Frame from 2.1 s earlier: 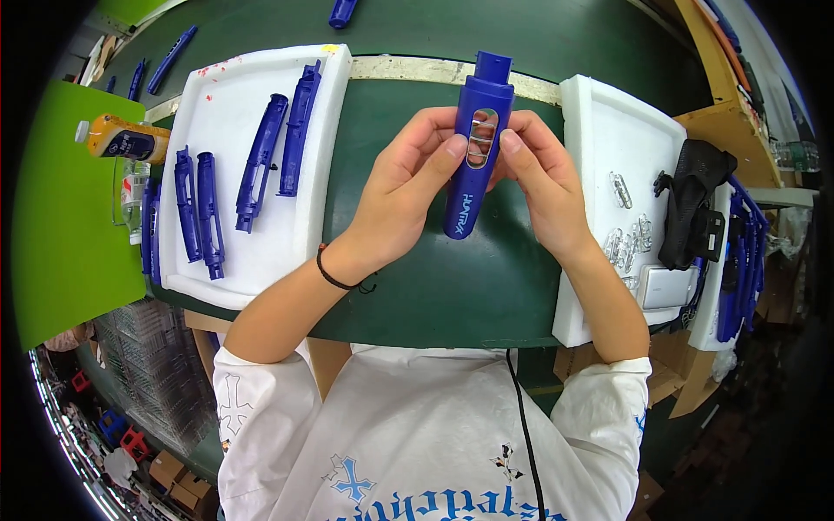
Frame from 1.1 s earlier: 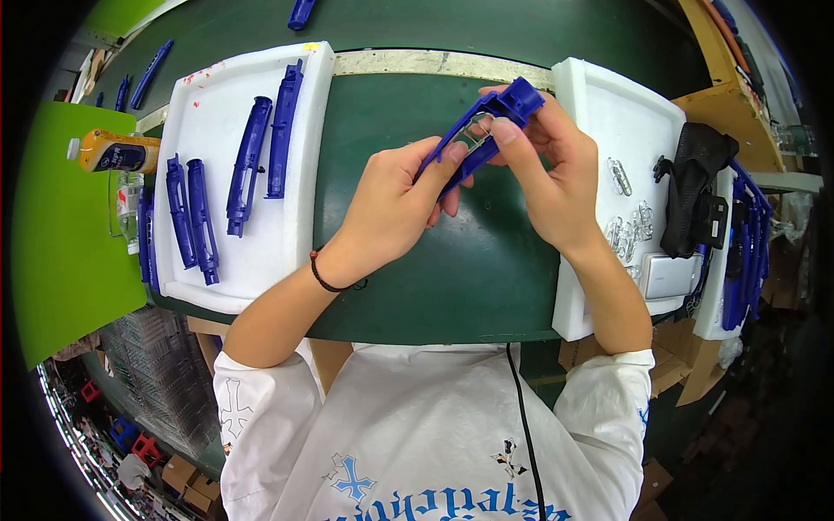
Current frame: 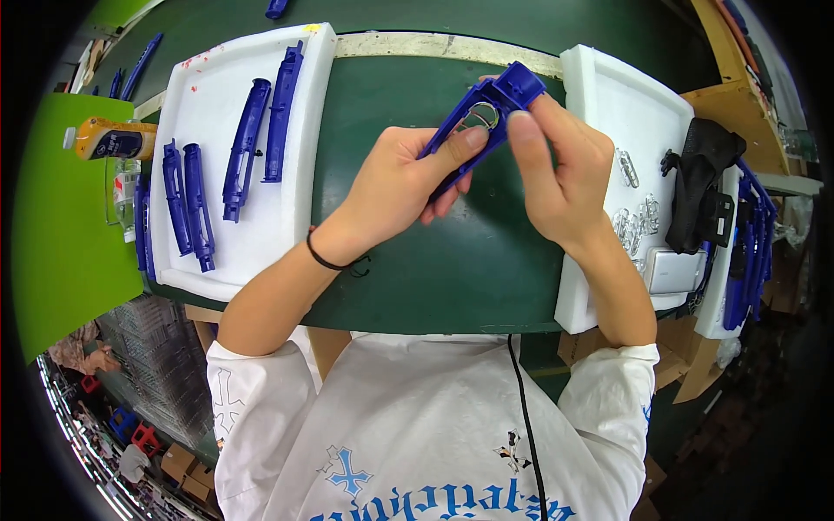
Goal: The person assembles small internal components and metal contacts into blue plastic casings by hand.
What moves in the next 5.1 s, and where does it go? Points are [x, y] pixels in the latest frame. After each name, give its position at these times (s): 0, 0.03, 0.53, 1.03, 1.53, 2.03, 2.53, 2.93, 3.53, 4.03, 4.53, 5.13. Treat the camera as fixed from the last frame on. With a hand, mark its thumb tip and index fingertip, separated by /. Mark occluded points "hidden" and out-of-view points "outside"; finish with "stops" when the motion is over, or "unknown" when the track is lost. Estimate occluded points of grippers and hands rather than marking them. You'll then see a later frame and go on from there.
blue plastic casing: [477, 125] [477, 123] [488, 114] [500, 115] [489, 109] [496, 112] [493, 107] [496, 109] [452, 91] outside outside outside
blue plastic casing: [245, 148] [245, 148] [245, 148] [245, 148] [245, 148] [245, 148] [245, 148] [245, 148] [245, 148] [245, 148] [200, 130] [420, 124]
oval silver metal insert: hidden hidden hidden hidden hidden hidden hidden hidden hidden hidden [624, 166] [595, 53]
left hand: [484, 134]/[461, 192] [485, 134]/[462, 191] [479, 132]/[484, 170] [481, 131]/[484, 163] [477, 122]/[480, 171] [480, 122]/[486, 164] [488, 176]/[467, 101] [492, 185]/[462, 106] [485, 174]/[460, 96] [258, 174]/[237, 133] [192, 153]/[180, 134] [379, 41]/[439, 58]
right hand: [506, 119]/[507, 122] [500, 116]/[503, 118] [491, 100]/[475, 82] [491, 102]/[479, 81] [497, 91]/[464, 80] [494, 93]/[464, 91] [535, 80]/[498, 78] [544, 85]/[500, 82] [490, 112]/[494, 79] outside [635, 176]/[636, 152] [583, 59]/[536, 28]

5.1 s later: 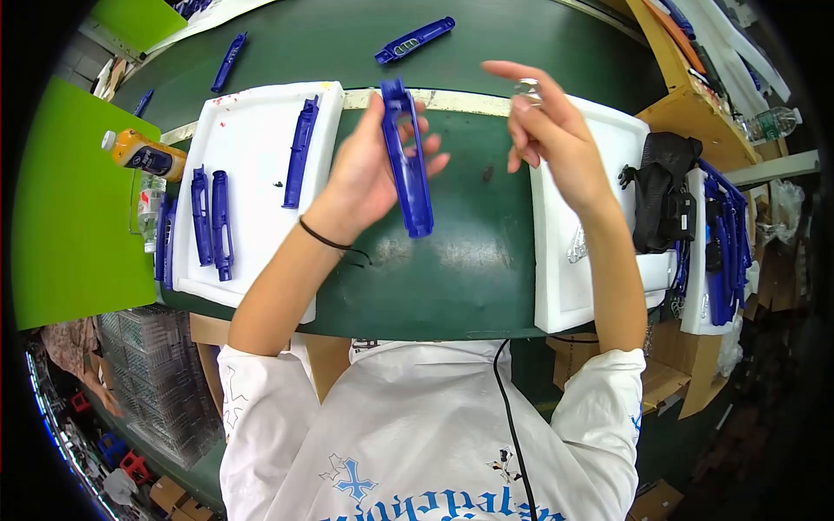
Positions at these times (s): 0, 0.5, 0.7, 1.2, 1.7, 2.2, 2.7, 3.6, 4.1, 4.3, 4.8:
blue plastic casing: [407, 159] [430, 185] [438, 161] [451, 176] [454, 159] [456, 149] [456, 145] [468, 144] [455, 136] [448, 140] [449, 156]
oval silver metal insert: [528, 91] [450, 114] [451, 119] [444, 132] [444, 138] [443, 138] [439, 128] [439, 122] [439, 118] [416, 133] [433, 136]
left hand: [375, 96]/[420, 109] [441, 166]/[455, 153] [438, 175]/[449, 156] [456, 187]/[468, 162] [448, 216]/[467, 155] [457, 177]/[467, 170] [455, 176]/[459, 163] [458, 167]/[462, 155] [463, 160]/[467, 142] [469, 157]/[477, 132] [467, 157]/[480, 144]
right hand: [517, 97]/[486, 79] [468, 151]/[464, 134] [471, 151]/[466, 128] [470, 156]/[473, 142] [466, 163]/[474, 155] [480, 161]/[480, 149] [473, 140]/[495, 113] [476, 125]/[432, 134] [490, 128]/[443, 133] [492, 139]/[458, 128] [481, 146]/[459, 132]

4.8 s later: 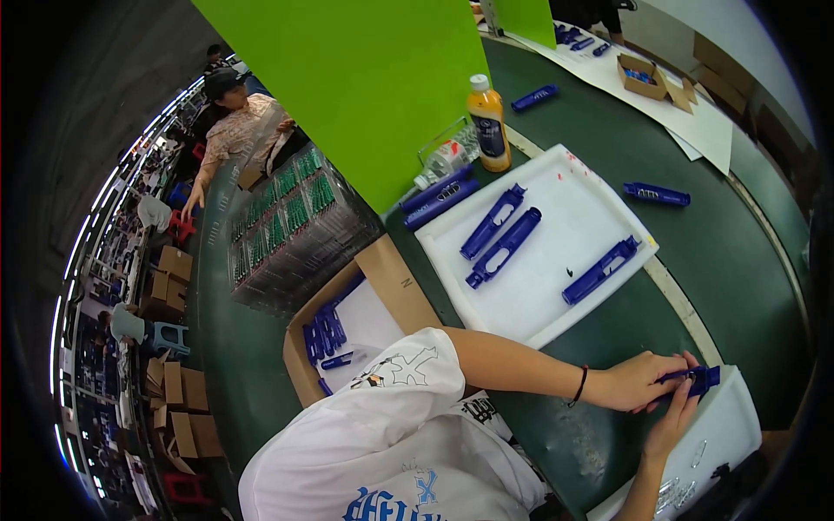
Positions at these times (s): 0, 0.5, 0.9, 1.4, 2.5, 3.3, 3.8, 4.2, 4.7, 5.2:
blue plastic casing: [687, 383] [703, 367] [711, 393] [703, 397] [729, 315] [706, 253] stops
blue plastic casing: [601, 270] [601, 270] [601, 270] [601, 270] hidden [600, 269] [682, 385] [673, 390] [676, 388] [681, 386]
oval silver metal insert: [706, 378] [710, 388] [712, 395] [707, 399] [747, 318] [743, 280] [743, 280] hidden hidden hidden
oval silver metal insert: [697, 453] [697, 453] [697, 453] [697, 453] [697, 449] [713, 387] [702, 390] [684, 391] [680, 381] hidden
left hand: [680, 383]/[690, 380] [646, 392]/[682, 353] [651, 412]/[674, 381] [641, 413]/[669, 382] [715, 278]/[709, 282] [597, 276]/[583, 253] [670, 386]/[673, 387] [659, 397]/[666, 394] [669, 383]/[662, 389] [671, 386]/[660, 393]
right hand: [690, 382]/[685, 358] [688, 368]/[682, 366] [705, 379]/[686, 380] [703, 371]/[680, 393] [693, 453]/[704, 448] [715, 390]/[716, 386] [712, 391]/[714, 385] [689, 391]/[694, 388] [683, 389]/[694, 385] [694, 374]/[673, 359]

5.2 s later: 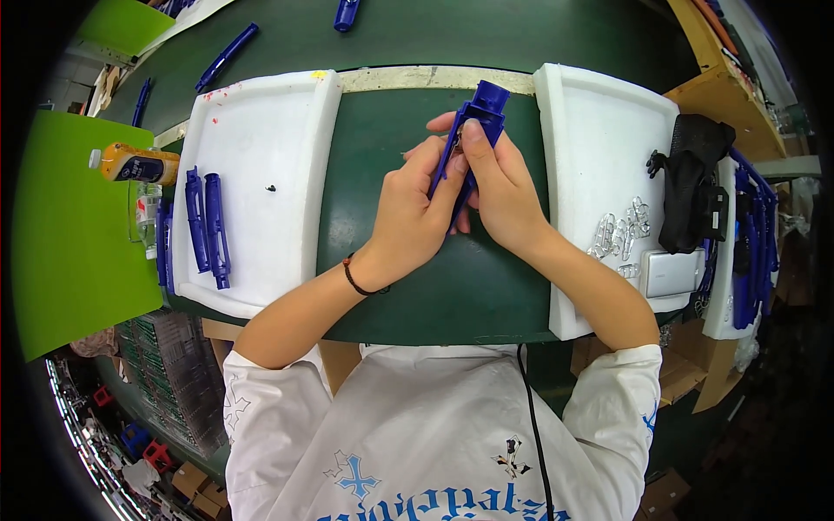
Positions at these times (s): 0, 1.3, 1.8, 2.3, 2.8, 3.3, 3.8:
blue plastic casing: [464, 151] [452, 152] [442, 180] [469, 158] [468, 152] [421, 71] [500, 99]
oval silver metal insert: hidden [460, 138] [466, 171] [480, 164] [474, 151] [445, 40] [514, 107]
left hand: [464, 158]/[464, 175] [456, 147]/[466, 194] [453, 160]/[495, 216] [420, 131]/[468, 227] [421, 127]/[460, 220] [385, 67]/[455, 116] [391, 107]/[519, 226]
right hand: [471, 122]/[436, 133] [485, 138]/[423, 133] [476, 139]/[439, 132] [519, 128]/[480, 139] [522, 105]/[483, 120] [608, 200]/[615, 180] [612, 284]/[612, 262]

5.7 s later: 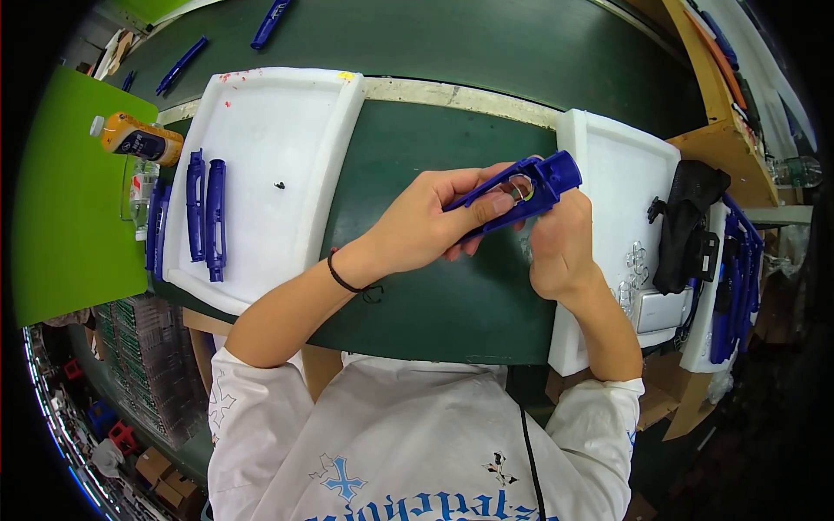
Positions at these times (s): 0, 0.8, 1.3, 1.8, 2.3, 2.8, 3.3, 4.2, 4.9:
blue plastic casing: [511, 195] [484, 214] [488, 218] [490, 221] [486, 225] [483, 227] [487, 214] [526, 207] [514, 227]
blue plastic casing: [215, 220] [215, 220] [215, 220] [215, 220] [215, 220] [215, 220] [215, 220] [213, 202] [205, 195]
oval silver metal insert: [516, 190] [506, 203] [499, 211] [496, 219] [493, 221] [493, 219] [488, 201] hidden [513, 199]
left hand: [516, 193]/[511, 219] [486, 191]/[489, 283] [466, 172]/[505, 264] [465, 179]/[510, 264] [461, 183]/[518, 271] [462, 187]/[519, 271] [497, 221]/[469, 250] [259, 236]/[228, 206] [239, 198]/[211, 165]
right hand: [529, 218]/[505, 185] [506, 203]/[488, 173] [509, 195]/[491, 193] [497, 210]/[487, 200] [494, 203]/[488, 205] [488, 206]/[482, 211] [484, 187]/[488, 190] [525, 166]/[538, 149] [635, 278]/[637, 265]

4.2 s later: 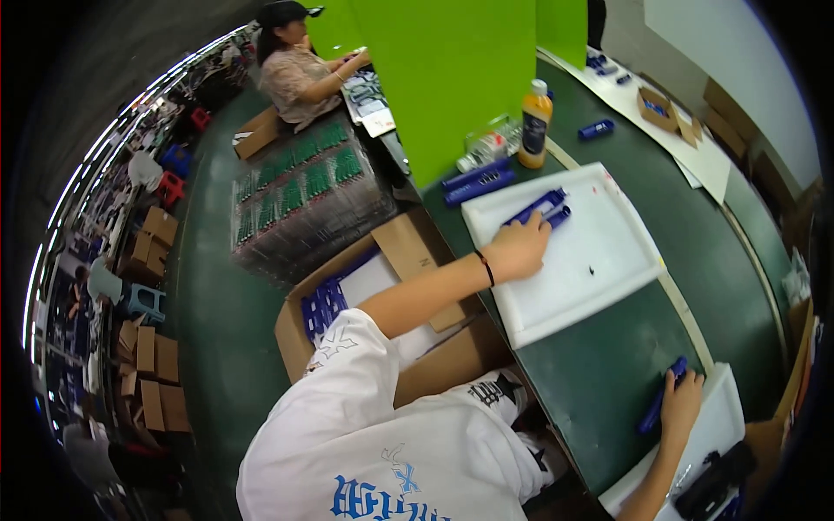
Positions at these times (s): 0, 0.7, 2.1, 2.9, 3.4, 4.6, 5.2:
blue plastic casing: [550, 221] [628, 238] [657, 349] [671, 358] [669, 361] [694, 357] [678, 358]
oval silver metal insert: hidden [664, 485] [677, 352] [679, 361] [671, 359] hidden [671, 364]
left hand: [535, 266]/[538, 230] [616, 252]/[615, 222] [661, 350]/[667, 342] [639, 374]/[673, 352] [651, 376]/[671, 357] [671, 359]/[683, 353] [681, 329]/[672, 385]
right hand: [677, 373]/[688, 370] [666, 491]/[675, 481] [682, 359]/[685, 349] [686, 369]/[690, 372] [677, 366]/[684, 366] [694, 347]/[690, 330] [685, 353]/[680, 347]

